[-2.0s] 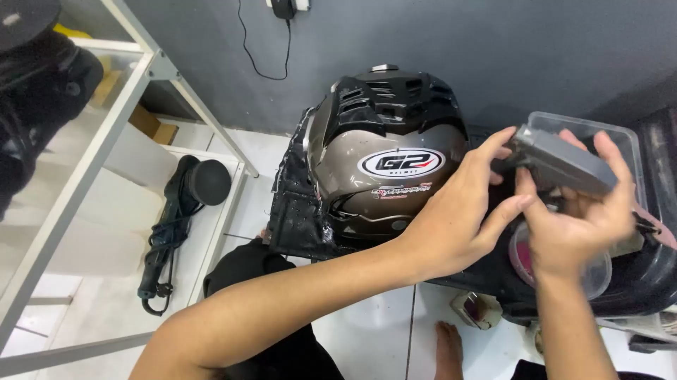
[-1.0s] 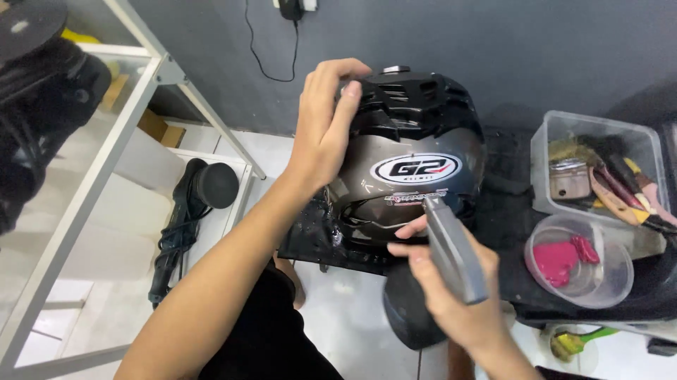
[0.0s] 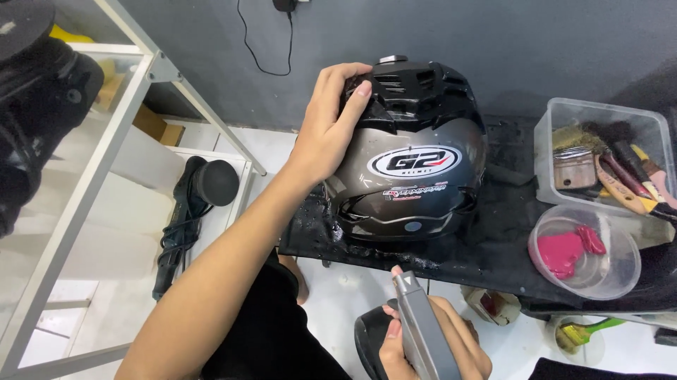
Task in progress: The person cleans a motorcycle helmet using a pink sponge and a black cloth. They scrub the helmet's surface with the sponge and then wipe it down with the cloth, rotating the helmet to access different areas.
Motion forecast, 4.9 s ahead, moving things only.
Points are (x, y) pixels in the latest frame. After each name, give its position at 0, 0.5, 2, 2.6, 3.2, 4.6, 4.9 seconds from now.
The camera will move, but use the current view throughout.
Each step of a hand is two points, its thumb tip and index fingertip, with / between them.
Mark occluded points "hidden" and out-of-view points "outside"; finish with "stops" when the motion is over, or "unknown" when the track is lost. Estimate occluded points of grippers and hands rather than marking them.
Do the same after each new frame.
black spray bottle with grey trigger head: (410, 336) (390, 316) (444, 313) (476, 309) (461, 281) (490, 311) (463, 308)
left hand: (363, 87)/(371, 71) (341, 77)/(372, 70) (351, 86)/(371, 70) (457, 258)/(462, 253) (445, 239)/(464, 228) (471, 268)/(484, 269) (446, 280)/(459, 288)
right hand: (402, 317)/(391, 303) (369, 302)/(371, 298) (434, 282)/(433, 264) (468, 283)/(478, 283) (445, 244)/(454, 237) (481, 276)/(495, 299) (458, 274)/(458, 284)

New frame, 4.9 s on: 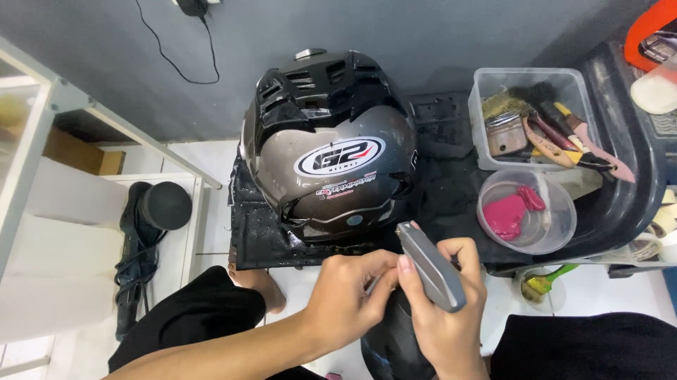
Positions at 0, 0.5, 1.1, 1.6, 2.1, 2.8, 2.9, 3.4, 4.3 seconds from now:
black spray bottle with grey trigger head: (421, 290) (384, 300) (361, 286) (590, 135) (558, 118) (548, 124) stops
small dark pink sponge: (530, 198) (530, 198) (530, 198) (530, 198) (530, 198) (530, 198) (530, 198) (529, 197) (412, 150)
left hand: (396, 268)/(410, 273) (358, 285)/(378, 284) (320, 258)/(337, 243) (246, 128)/(263, 123) (270, 85)/(299, 69) (275, 95)/(288, 73) (272, 94)/(284, 72) (275, 93)/(293, 69) (284, 94)/(294, 65)
right hand: (408, 259)/(411, 269) (360, 279)/(366, 253) (325, 268)/(333, 231) outside (599, 84)/(619, 80) (537, 213)/(521, 195) (538, 215)/(522, 197) (521, 220)/(529, 185) (387, 152)/(411, 124)

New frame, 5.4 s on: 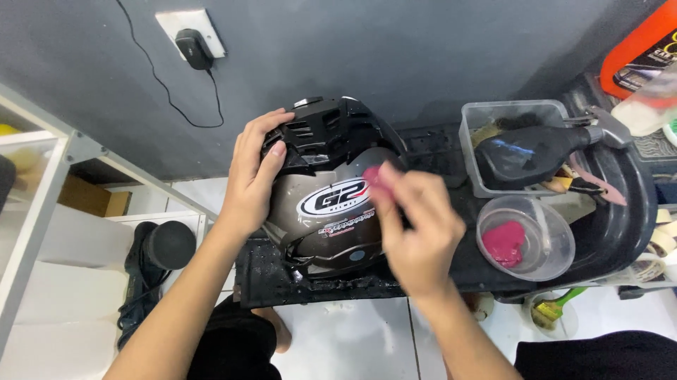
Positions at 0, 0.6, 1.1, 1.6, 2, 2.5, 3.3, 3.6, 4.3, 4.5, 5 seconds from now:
small dark pink sponge: (378, 182) (358, 196) (361, 190) (320, 216) (305, 203) (248, 195) (309, 254) (292, 253) (395, 253) (361, 262) (417, 238)
left hand: (279, 140)/(291, 114) (269, 138)/(292, 113) (262, 141)/(290, 115) (242, 139)/(287, 116) (223, 138)/(285, 116) (216, 141)/(284, 119) (288, 163)/(288, 118) (289, 163)/(286, 119) (297, 167)/(288, 119) (296, 168)/(289, 118) (341, 150)/(299, 107)
right hand: (372, 189)/(382, 169) (355, 205)/(360, 189) (362, 190)/(366, 173) (331, 221)/(321, 208) (317, 200)/(308, 188) (269, 192)/(248, 192) (330, 260)/(314, 252) (315, 259)/(295, 249) (392, 253)/(406, 243) (364, 272)/(371, 264) (413, 241)/(419, 228)

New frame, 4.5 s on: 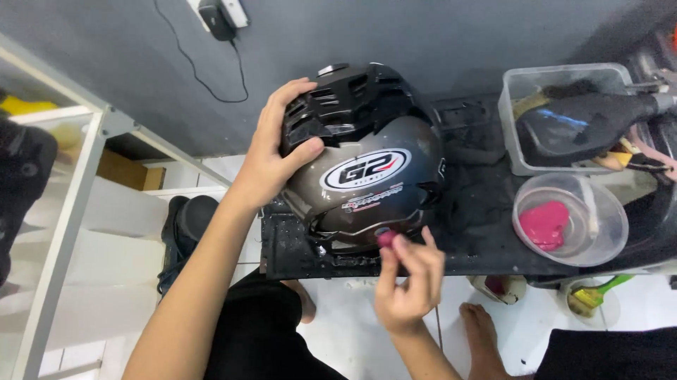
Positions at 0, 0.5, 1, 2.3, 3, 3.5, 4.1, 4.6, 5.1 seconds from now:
grey and black G2 motorcycle helmet: (363, 158) (372, 157) (380, 159) (383, 178) (388, 174) (389, 177) (387, 174) (356, 183) (348, 181)
small dark pink sponge: (387, 240) (446, 217) (439, 225) (448, 207) (451, 128) (446, 117) (451, 127) (454, 146) (452, 102)
left hand: (320, 140)/(313, 87) (368, 119)/(323, 73) (374, 127)/(359, 93) (364, 161)/(362, 124) (371, 159)/(366, 124) (369, 160)/(364, 124) (354, 158)/(364, 119) (359, 156)/(358, 111) (327, 140)/(330, 94)
right hand: (389, 250)/(397, 242) (442, 219)/(450, 206) (435, 230)/(441, 217) (446, 213)/(451, 199) (449, 126)/(444, 116) (443, 118)/(436, 107) (452, 128)/(446, 116) (455, 148)/(457, 131) (450, 101)/(454, 88)

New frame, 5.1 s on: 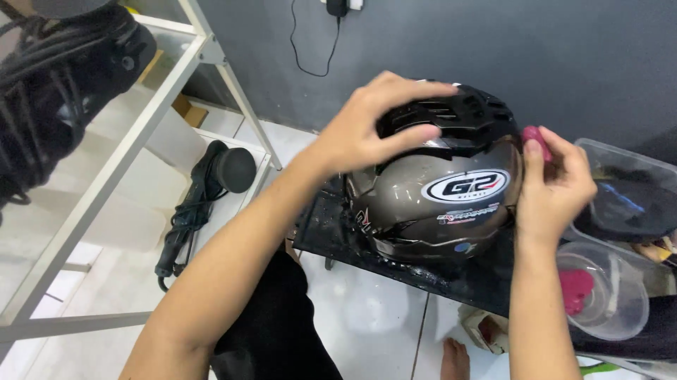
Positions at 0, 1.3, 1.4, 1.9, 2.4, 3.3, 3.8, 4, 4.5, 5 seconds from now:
grey and black G2 motorcycle helmet: (436, 174) (429, 153) (418, 153) (417, 153) (412, 152) (406, 154) (405, 158) (405, 158) (407, 156) (423, 151)
small dark pink sponge: (535, 141) (541, 121) (503, 158) (448, 175) (429, 181) (385, 193) (359, 171) (342, 168) (350, 154) (420, 212)
left hand: (435, 131)/(453, 91) (396, 99)/(407, 79) (418, 110)/(441, 73) (423, 106)/(452, 81) (420, 107)/(448, 79) (396, 95)/(423, 76) (344, 67)/(384, 76) (342, 71)/(379, 74) (354, 79)/(380, 75) (437, 159)/(458, 81)
right hand: (535, 140)/(542, 131) (540, 120)/(548, 110) (504, 158)/(508, 149) (456, 180)/(456, 173) (433, 187)/(432, 182) (390, 203)/(383, 193) (364, 176)/(350, 168) (342, 171)/(340, 174) (348, 166)/(345, 158) (432, 226)/(419, 211)

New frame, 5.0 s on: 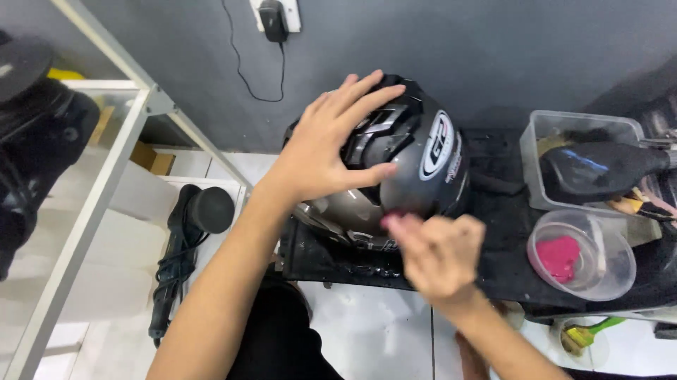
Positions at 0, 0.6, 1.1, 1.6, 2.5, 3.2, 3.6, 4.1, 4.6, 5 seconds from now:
grey and black G2 motorcycle helmet: (381, 164) (398, 126) (399, 119) (400, 115) (397, 144) (403, 170) (420, 179) (412, 181) (393, 187) (355, 194)
small dark pink sponge: (394, 222) (380, 215) (390, 204) (397, 202) (444, 206) (455, 202) (420, 224) (466, 203) (422, 231) (381, 265)
left hand: (396, 169)/(398, 91) (404, 68)/(412, 27) (413, 42)/(406, 32) (414, 40)/(416, 23) (395, 119)/(410, 55) (423, 139)/(406, 88) (429, 153)/(435, 109) (422, 155)/(429, 111) (355, 179)/(367, 132) (288, 187)/(279, 157)
right hand: (408, 233)/(392, 222) (388, 225)/(383, 213) (400, 208)/(394, 199) (402, 205)/(404, 198) (443, 211)/(454, 197) (452, 203)/(458, 193) (421, 236)/(424, 219) (464, 200)/(471, 191) (434, 243)/(432, 231) (381, 271)/(392, 260)

